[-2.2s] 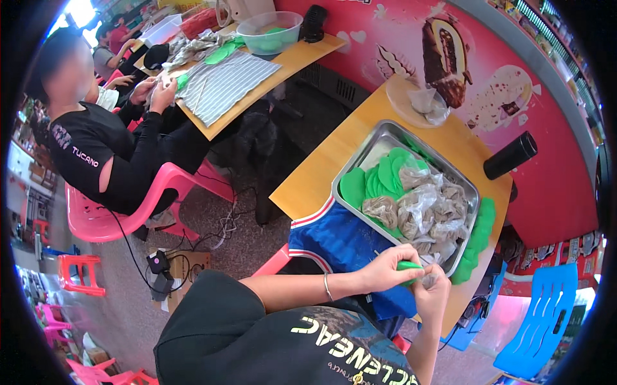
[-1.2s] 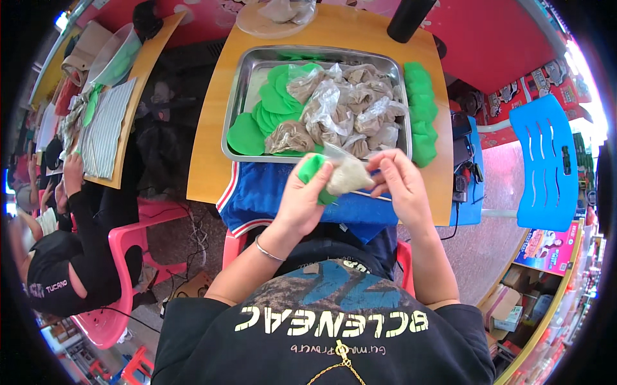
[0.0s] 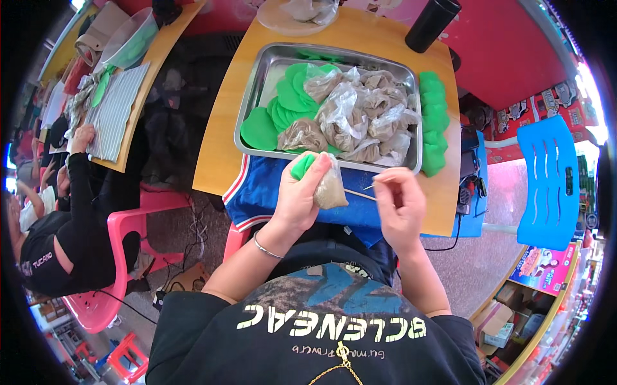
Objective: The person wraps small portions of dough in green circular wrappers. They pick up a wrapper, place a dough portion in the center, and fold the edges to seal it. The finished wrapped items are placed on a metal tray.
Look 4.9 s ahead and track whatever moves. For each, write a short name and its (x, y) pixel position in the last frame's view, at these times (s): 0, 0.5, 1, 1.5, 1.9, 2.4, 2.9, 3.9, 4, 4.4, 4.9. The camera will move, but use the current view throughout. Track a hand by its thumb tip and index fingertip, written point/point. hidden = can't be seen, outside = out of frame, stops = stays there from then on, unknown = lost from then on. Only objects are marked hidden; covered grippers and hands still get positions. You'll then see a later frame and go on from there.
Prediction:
green fabric wrapper: (303, 167) (328, 172) (340, 183) (338, 178) (342, 172) (339, 170) (342, 185) (361, 190) (362, 192) (359, 196) (353, 197)
small plastic bag of brown filling: (330, 187) (357, 173) (369, 184) (359, 186) (360, 194) (375, 173) (369, 177) (377, 191) (379, 185) (371, 189) (365, 193)
left hand: (325, 156)/(328, 162) (331, 158)/(336, 153) (345, 169)/(346, 172) (360, 179)/(359, 176) (351, 176)/(346, 161) (356, 190)/(352, 162) (341, 172)/(343, 170) (356, 180)/(355, 184) (358, 182)/(358, 183) (353, 178)/(350, 184) (354, 183)/(353, 186)
right hand: (374, 186)/(379, 180) (362, 178)/(365, 171) (363, 187)/(364, 182) (353, 186)/(363, 175) (351, 178)/(357, 167) (365, 178)/(382, 166) (366, 191)/(366, 167) (381, 190)/(385, 179) (383, 183)/(390, 169) (375, 198)/(381, 187) (372, 201)/(374, 192)

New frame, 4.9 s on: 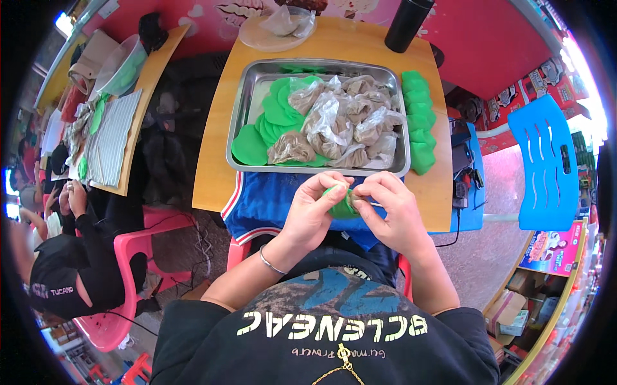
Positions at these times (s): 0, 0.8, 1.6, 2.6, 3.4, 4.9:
green fabric wrapper: (341, 202) (340, 189) (332, 175) (334, 181) (332, 175) (344, 191)
small plastic bag of brown filling: (353, 197) hidden (343, 176) hidden hidden hidden
left hand: (341, 189)/(340, 192) (342, 176)/(349, 180) (317, 163)/(333, 148) (319, 166)/(328, 151) (331, 177)/(342, 150) (341, 177)/(342, 176)
right hand: (360, 204)/(361, 195) (346, 204)/(357, 190) (346, 202)/(351, 190) (336, 206)/(351, 195) (338, 196)/(342, 181) (348, 196)/(363, 190)

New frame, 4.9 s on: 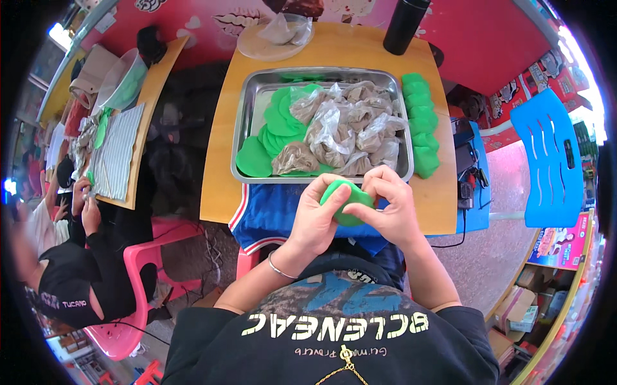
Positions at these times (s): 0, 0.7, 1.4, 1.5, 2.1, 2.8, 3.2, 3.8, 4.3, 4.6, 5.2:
green fabric wrapper: (347, 201) (361, 177) (347, 174) (346, 176) (337, 177) (378, 192) (425, 177) (433, 164) stops
small plastic bag of brown filling: (294, 159) (294, 159) (294, 159) (294, 159) (294, 159) (294, 159) (294, 159) (301, 159) (282, 149) (282, 138) (337, 97)
bunch of plastic bags of brown filling: (326, 126) (326, 126) (326, 126) (326, 126) (326, 126) (326, 126) (326, 126) (322, 126) (321, 122) (335, 117) (378, 100)
left hand: (344, 188)/(345, 186) (355, 184)/(353, 172) (353, 192)/(349, 170) (355, 195)/(353, 173) (354, 195)/(344, 172) (327, 172)/(371, 172) (313, 168)/(308, 144) (296, 166)/(296, 151) (281, 153)/(277, 142) (280, 142)/(277, 131) (342, 106)/(336, 89)
right hand: (352, 205)/(367, 199) (367, 184)/(372, 178) (362, 188)/(366, 180) (363, 186)/(366, 178) (354, 180)/(361, 172) (375, 187)/(380, 186) (428, 173)/(433, 170) (322, 149)/(305, 107) (319, 143)/(313, 124) (333, 120)/(333, 111) (381, 96)/(380, 87)

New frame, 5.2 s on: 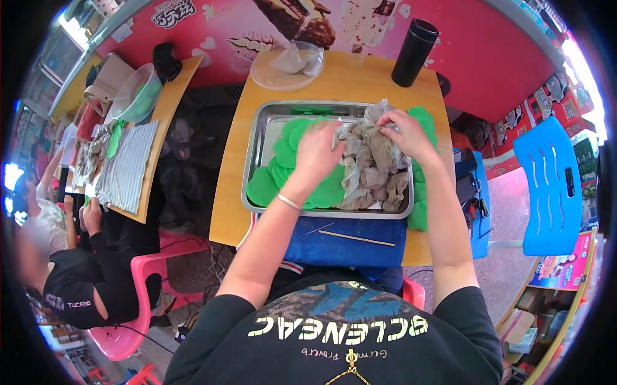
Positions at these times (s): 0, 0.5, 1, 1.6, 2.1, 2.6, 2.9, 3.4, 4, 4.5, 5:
green fabric wrapper: hidden (309, 133) (313, 133) (337, 162) (349, 192) (334, 182) (333, 177) (340, 174) (352, 177) (336, 162) (335, 165)
left hand: (346, 143)/(341, 127) (350, 142)/(346, 129) (309, 148)/(307, 135) (314, 161)/(326, 158) (350, 204)/(334, 183) (342, 191)/(322, 174) (343, 189)/(326, 180) (334, 179)/(332, 173) (355, 189)/(346, 192) (334, 168)/(331, 160) (343, 182)/(346, 173)
right hand: (384, 132)/(384, 124) (393, 133)/(389, 122) (368, 189)/(365, 183) (344, 179)/(339, 168) (343, 198)/(355, 196) (349, 190)/(352, 189) (349, 190)/(347, 182) (345, 195)/(348, 188) (356, 176)/(362, 161) (348, 172)/(352, 168) (351, 165)/(348, 156)

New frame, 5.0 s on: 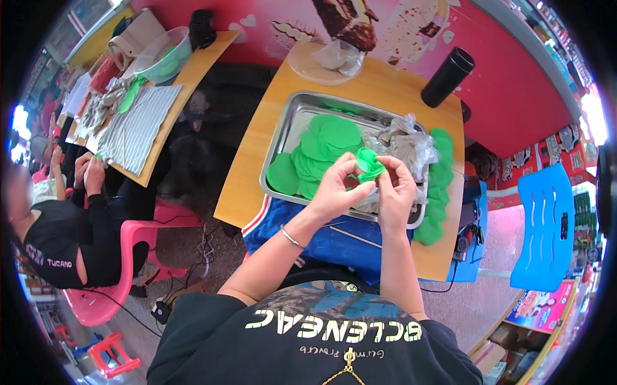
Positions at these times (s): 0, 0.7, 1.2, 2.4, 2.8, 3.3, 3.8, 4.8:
green fabric wrapper: (368, 165) (369, 180) (370, 203) (380, 199) (372, 204) (367, 199) (367, 216) (361, 199)
thin wooden stick: (360, 239) (360, 239) (360, 239) (360, 239) (360, 239) (360, 239) (360, 239) (370, 231)
left hand: (370, 183)/(373, 175) (360, 175)/(365, 174) (348, 196)/(375, 195) (373, 211)/(379, 208) (362, 206)/(370, 198) (354, 179)/(359, 185) (367, 192)/(361, 196) (346, 190)/(349, 184)
right hand: (379, 168)/(379, 159) (385, 176)/(389, 170) (385, 184)/(386, 180) (390, 175)/(389, 177) (387, 191)/(385, 176) (364, 207)/(386, 184) (372, 196)/(372, 197) (383, 243)/(383, 236)

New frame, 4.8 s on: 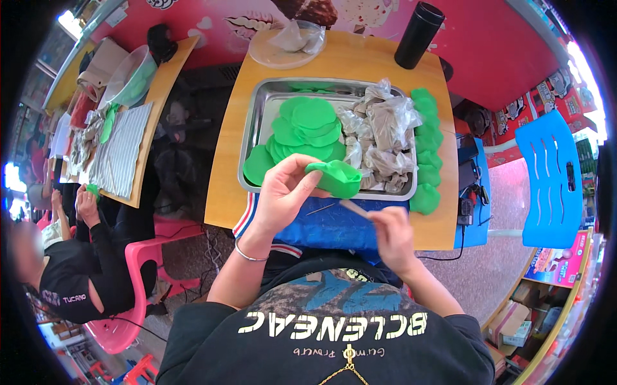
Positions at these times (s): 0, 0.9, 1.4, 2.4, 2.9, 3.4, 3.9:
green fabric wrapper: (337, 179) (337, 207) (345, 197) (365, 202) (362, 203) (368, 203) (357, 197)
thin wooden stick: (359, 210) (365, 208) (371, 204) hidden hidden hidden hidden
left hand: (319, 173)/(322, 165) (338, 197)/(337, 187) (334, 184)/(341, 156) (344, 200)/(347, 187) (350, 210)/(354, 183) (348, 208)/(351, 187) (341, 191)/(339, 188)
right hand: (376, 221)/(373, 213) (366, 206)/(362, 197) (369, 208)/(368, 203) (370, 211)/(365, 203) (368, 214)/(369, 199) (375, 214)/(378, 198) (374, 213)/(374, 195)

